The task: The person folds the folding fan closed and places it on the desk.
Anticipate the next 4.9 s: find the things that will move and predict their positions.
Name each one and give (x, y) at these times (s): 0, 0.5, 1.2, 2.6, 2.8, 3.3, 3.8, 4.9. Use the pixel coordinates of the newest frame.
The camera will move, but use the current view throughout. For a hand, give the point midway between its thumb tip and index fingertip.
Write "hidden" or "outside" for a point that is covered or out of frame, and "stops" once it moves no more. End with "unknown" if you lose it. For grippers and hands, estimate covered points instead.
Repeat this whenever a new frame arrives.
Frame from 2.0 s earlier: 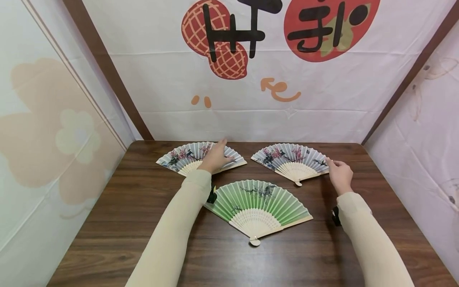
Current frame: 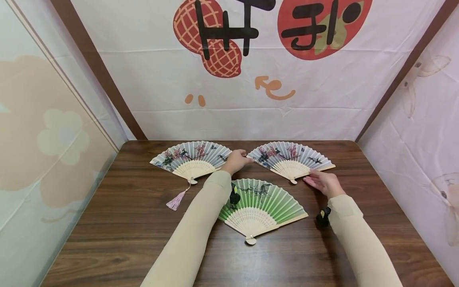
grey floral folding fan: (288, 159) (289, 159) (291, 157) (283, 148) (282, 148) (282, 149) (281, 151) (279, 152)
left hand: (240, 155) (241, 156) (237, 151) (230, 142) (229, 142) (230, 140) stops
right hand: (300, 171) (298, 172) (300, 172) (292, 169) (291, 169) (289, 169) (287, 169) (282, 170)

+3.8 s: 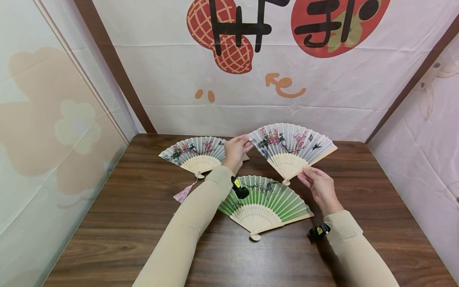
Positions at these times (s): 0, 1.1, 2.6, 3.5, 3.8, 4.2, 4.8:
grey floral folding fan: (290, 149) (287, 150) (283, 154) (280, 156) stops
right hand: (295, 168) (289, 169) (284, 172) (280, 172) (279, 173) stops

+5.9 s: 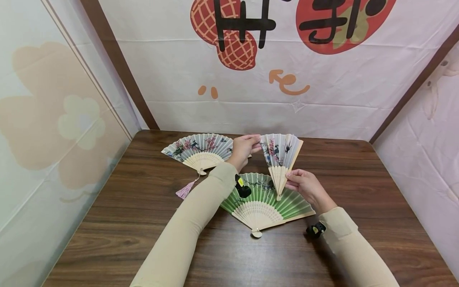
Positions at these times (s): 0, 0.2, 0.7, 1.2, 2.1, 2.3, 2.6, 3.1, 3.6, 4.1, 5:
grey floral folding fan: (280, 159) (280, 159) (279, 161) (279, 162) (278, 163) (277, 163) (277, 164) stops
right hand: (278, 175) (278, 176) (278, 178) (276, 179) (275, 180) (274, 180) (272, 180) stops

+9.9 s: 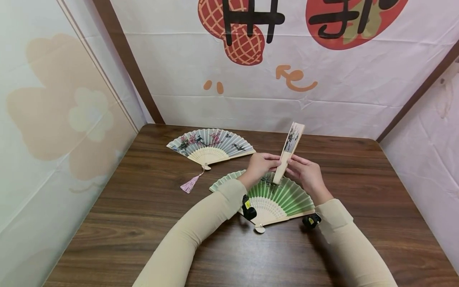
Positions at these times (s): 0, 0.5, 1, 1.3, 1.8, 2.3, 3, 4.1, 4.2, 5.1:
grey floral folding fan: (288, 151) (289, 148) (296, 145) (295, 146) (296, 153) stops
left hand: (272, 160) (274, 156) (281, 154) (282, 157) (284, 163) (284, 166) (285, 167) (273, 163) (266, 164) (233, 166)
right hand: (278, 157) (278, 162) (285, 159) (288, 159) (290, 163) (290, 165) (291, 164) (296, 164) (295, 166) (279, 192)

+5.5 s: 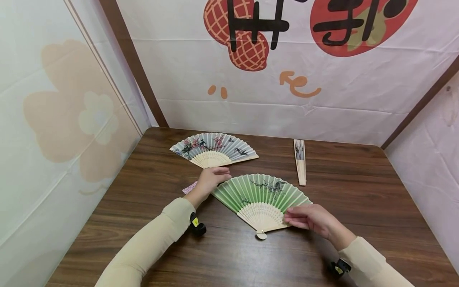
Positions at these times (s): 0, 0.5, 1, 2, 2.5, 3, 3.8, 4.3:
green folding fan: (265, 202) (265, 202) (265, 202) (264, 201) (266, 200) (266, 193) (264, 190) (263, 184)
left hand: (221, 173) (208, 177) (205, 181) (206, 185) (204, 184) (201, 181) (201, 184) (199, 181)
right hand: (277, 211) (272, 230) (270, 235) (269, 225) (271, 224) (273, 217) (273, 217) (273, 213)

